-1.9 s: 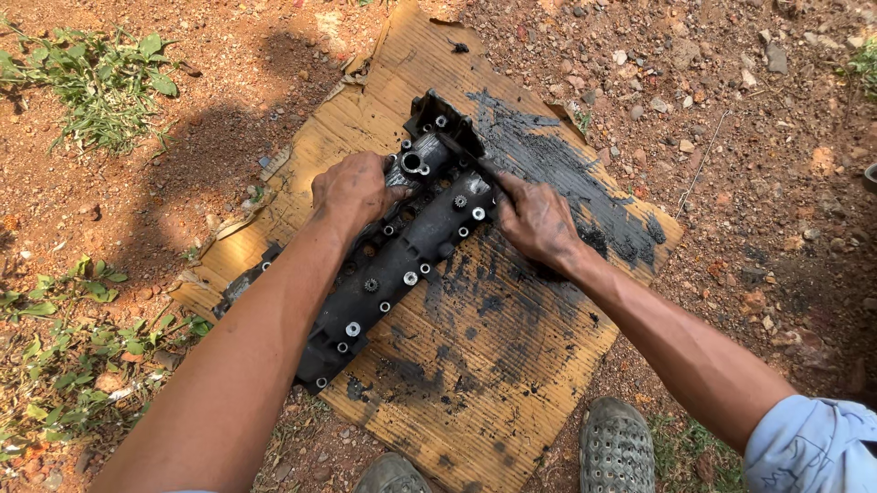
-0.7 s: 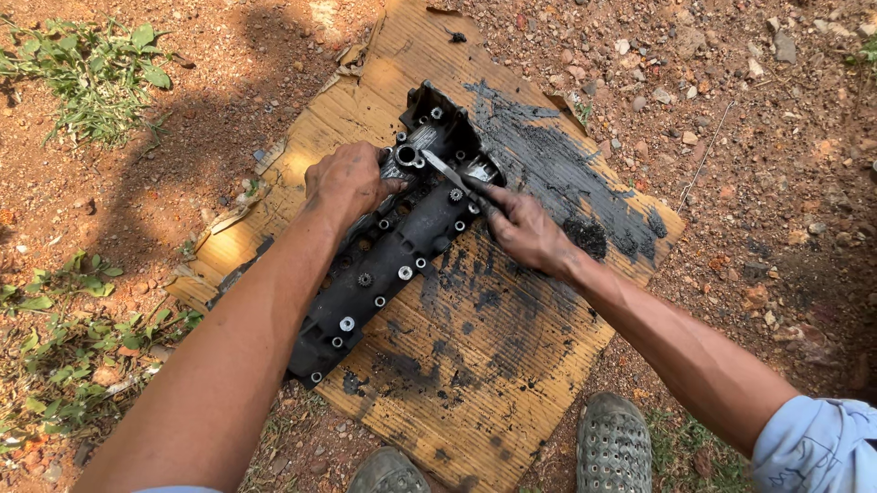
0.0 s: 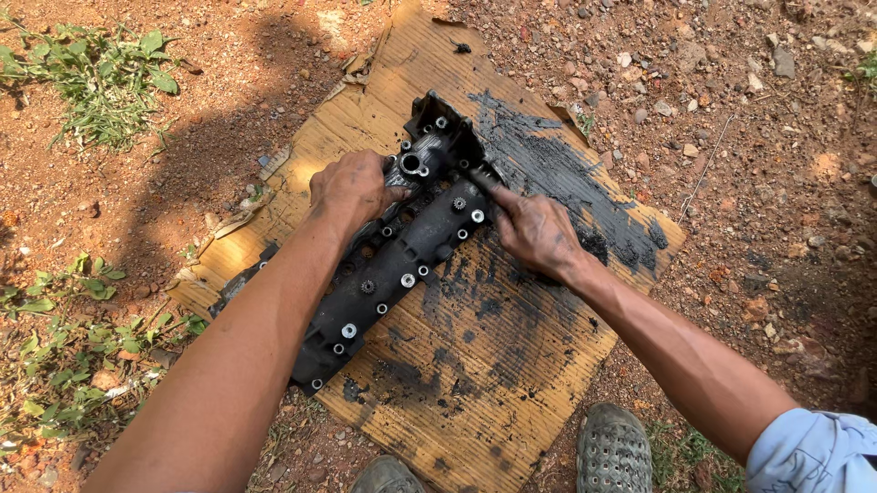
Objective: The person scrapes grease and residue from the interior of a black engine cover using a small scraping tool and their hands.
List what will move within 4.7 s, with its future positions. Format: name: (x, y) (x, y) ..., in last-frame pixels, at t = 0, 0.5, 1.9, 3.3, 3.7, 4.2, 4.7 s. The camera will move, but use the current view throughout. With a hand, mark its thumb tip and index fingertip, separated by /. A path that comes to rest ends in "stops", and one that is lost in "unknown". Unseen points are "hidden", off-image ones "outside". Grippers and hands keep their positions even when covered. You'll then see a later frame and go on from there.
black engine cover: (375, 260) (374, 258) (380, 255) (408, 261) (430, 271) (417, 272) (420, 273)
scraping knife: (480, 178) (474, 155) (521, 160) (556, 183) (586, 172) (598, 268) (646, 304)
greasy steel wool ball: (591, 245) (591, 245) (591, 245) (591, 245) (591, 245) (573, 255) (560, 281)
left hand: (408, 197)/(386, 179) (408, 193)/(363, 166) (420, 227)/(404, 188) (477, 251)/(431, 182) (490, 253)/(444, 188) (473, 239)/(426, 178) (475, 246)/(440, 157)
right hand: (501, 212)/(482, 179) (494, 193)/(479, 168) (560, 182)/(534, 160) (602, 209)/(564, 173) (651, 193)/(598, 164) (613, 303)/(600, 275) (677, 328)/(651, 315)

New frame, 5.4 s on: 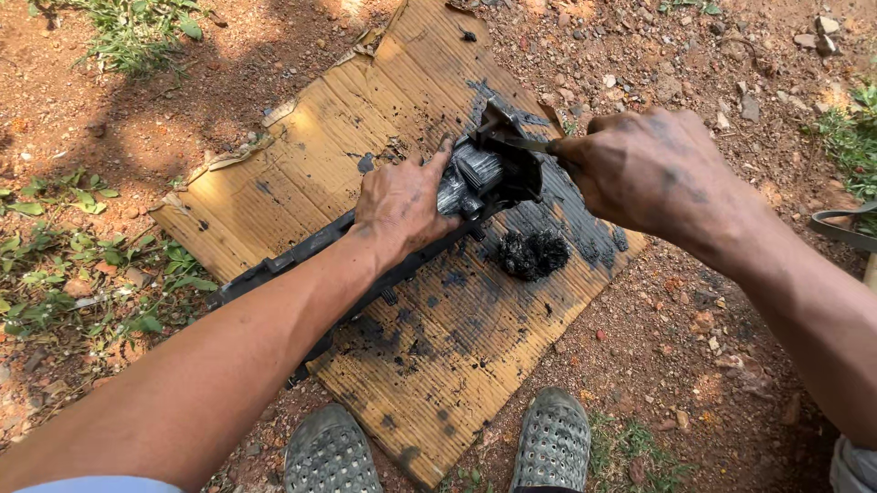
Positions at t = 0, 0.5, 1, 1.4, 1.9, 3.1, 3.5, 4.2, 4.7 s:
scraping knife: (532, 145) (544, 159) (530, 156) (540, 159) (535, 156) (524, 162) (537, 161) (532, 159) (539, 168)
right hand: (588, 148)/(564, 148) (584, 167)/(585, 179) (571, 178)/(566, 171) (576, 175)/(564, 175) (565, 181)/(555, 175) (557, 185)/(556, 193) (568, 177)/(568, 181) (554, 180)/(560, 188) (555, 187)/(577, 200)

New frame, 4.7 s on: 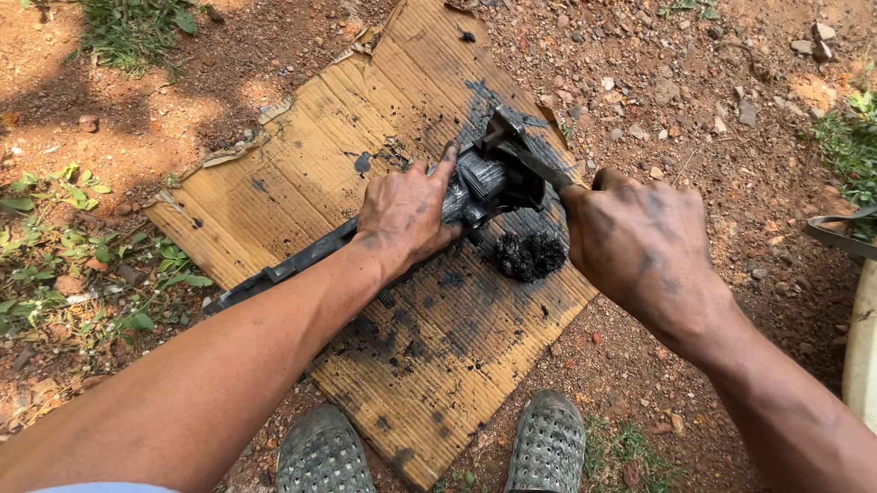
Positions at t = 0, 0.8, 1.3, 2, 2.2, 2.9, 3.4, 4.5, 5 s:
scraping knife: (548, 174) (543, 172) (539, 173) (534, 182) (532, 195) (534, 184) (533, 197) (518, 189) (493, 195)
right hand: (566, 194)/(585, 207) (582, 189)/(571, 181) (570, 182)/(558, 177) (563, 216)/(555, 201) (557, 226)/(547, 198) (553, 211)/(544, 188) (547, 226)/(539, 189) (530, 228)/(518, 185) (521, 220)/(505, 177)

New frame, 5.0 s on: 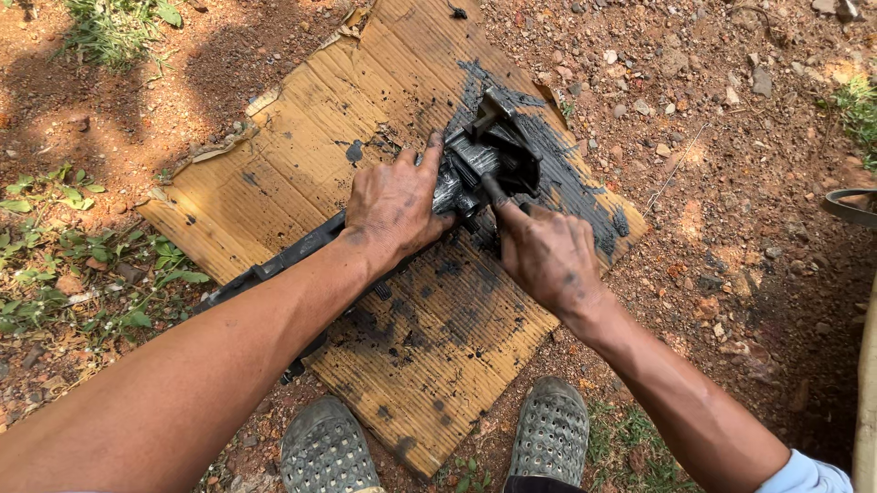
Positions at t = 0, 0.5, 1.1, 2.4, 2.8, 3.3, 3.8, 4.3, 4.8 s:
scraping knife: (489, 185) (501, 190) (500, 188) (510, 178) (501, 177) (505, 185) (484, 199) (496, 180) (478, 193)
left hand: (455, 228)/(433, 134) (455, 227)/(434, 135) (450, 227)/(432, 134) (442, 224)/(424, 133) (445, 225)/(424, 133) (443, 223)/(425, 132) (439, 222)/(419, 130) (448, 230)/(417, 150) (445, 231)/(418, 158)
right hand: (519, 209)/(500, 165) (529, 233)/(519, 187) (523, 213)/(507, 190) (518, 226)/(510, 183) (517, 218)/(505, 183) (512, 226)/(502, 195) (510, 234)/(505, 190) (525, 219)/(507, 177) (521, 232)/(501, 209)

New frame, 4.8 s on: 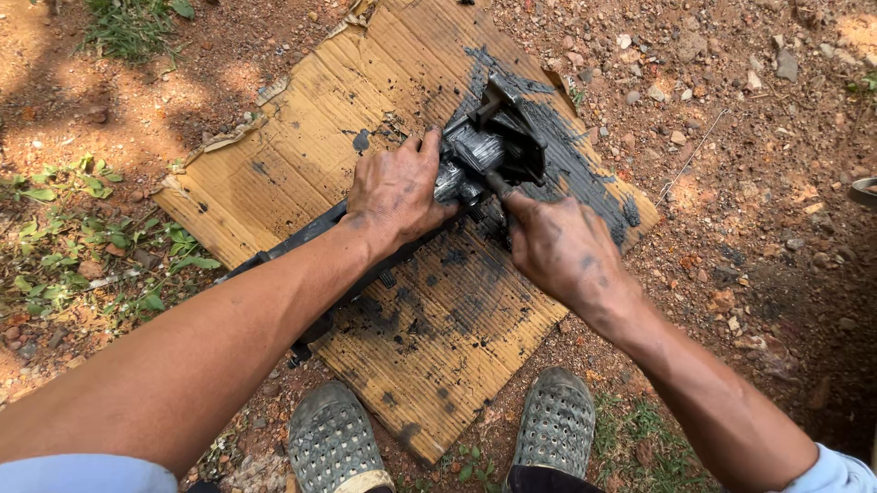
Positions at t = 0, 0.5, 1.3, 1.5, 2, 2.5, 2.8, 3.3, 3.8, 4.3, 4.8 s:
scraping knife: (488, 178) (465, 216) (497, 165) (495, 169) (499, 153) (490, 138) (492, 139) (524, 114) (521, 114) (523, 109) (505, 130)
left hand: (455, 217)/(428, 144) (455, 218)/(428, 139) (433, 227)/(402, 151) (435, 225)/(402, 150) (435, 224)/(406, 154) (438, 224)/(411, 155) (435, 229)/(410, 159) (438, 235)/(406, 159) (456, 219)/(418, 151) (463, 214)/(429, 152) (464, 213)/(428, 150)
right hand: (531, 218)/(511, 194) (511, 236)/(497, 222) (526, 208)/(508, 165) (523, 213)/(505, 171) (526, 205)/(515, 153) (516, 202)/(493, 144) (520, 196)/(499, 144) (554, 173)/(535, 125) (552, 166)/(526, 116) (558, 164)/(530, 114) (555, 175)/(530, 121)

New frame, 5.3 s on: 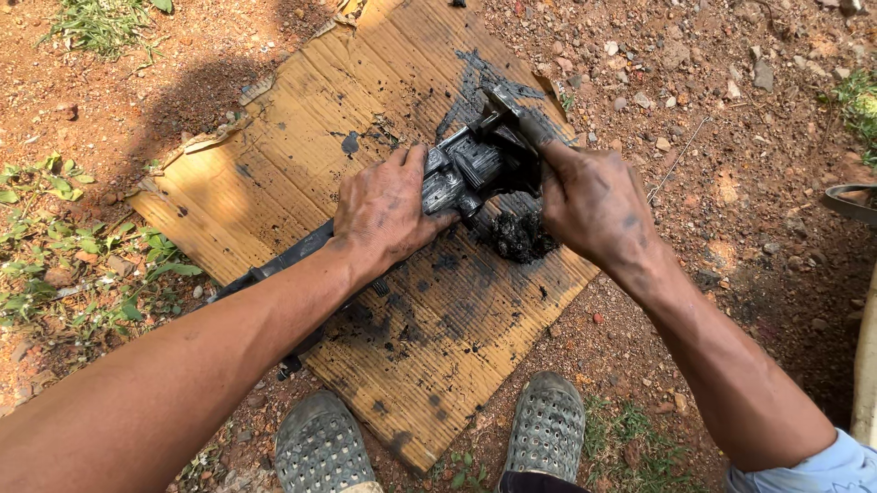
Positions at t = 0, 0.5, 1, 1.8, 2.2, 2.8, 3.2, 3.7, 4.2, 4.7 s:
black engine cover: (381, 234) (387, 233) (418, 242) (409, 230) (399, 233) (401, 233) (394, 224) (378, 230) (369, 219) (371, 219)
scraping knife: (518, 119) (568, 94) (530, 77) (557, 55) (538, 61) (541, 58) (608, 65) (542, 49) (529, 51) (528, 38)
left hand: (455, 220)/(417, 158) (470, 224)/(430, 133) (510, 190)/(489, 135) (498, 159)/(490, 120) (492, 157)/(476, 131) (490, 160)/(478, 134) (484, 152)/(469, 130) (523, 173)/(462, 122) (507, 153)/(453, 110) (508, 152)/(454, 108)
right hand: (548, 173)/(525, 133) (594, 134)/(569, 109) (571, 69)/(548, 50) (583, 61)/(594, 58) (552, 80)/(561, 70) (546, 79)/(560, 67) (601, 84)/(592, 65) (535, 61)/(540, 64) (534, 62)/(531, 63) (524, 54)/(519, 51)

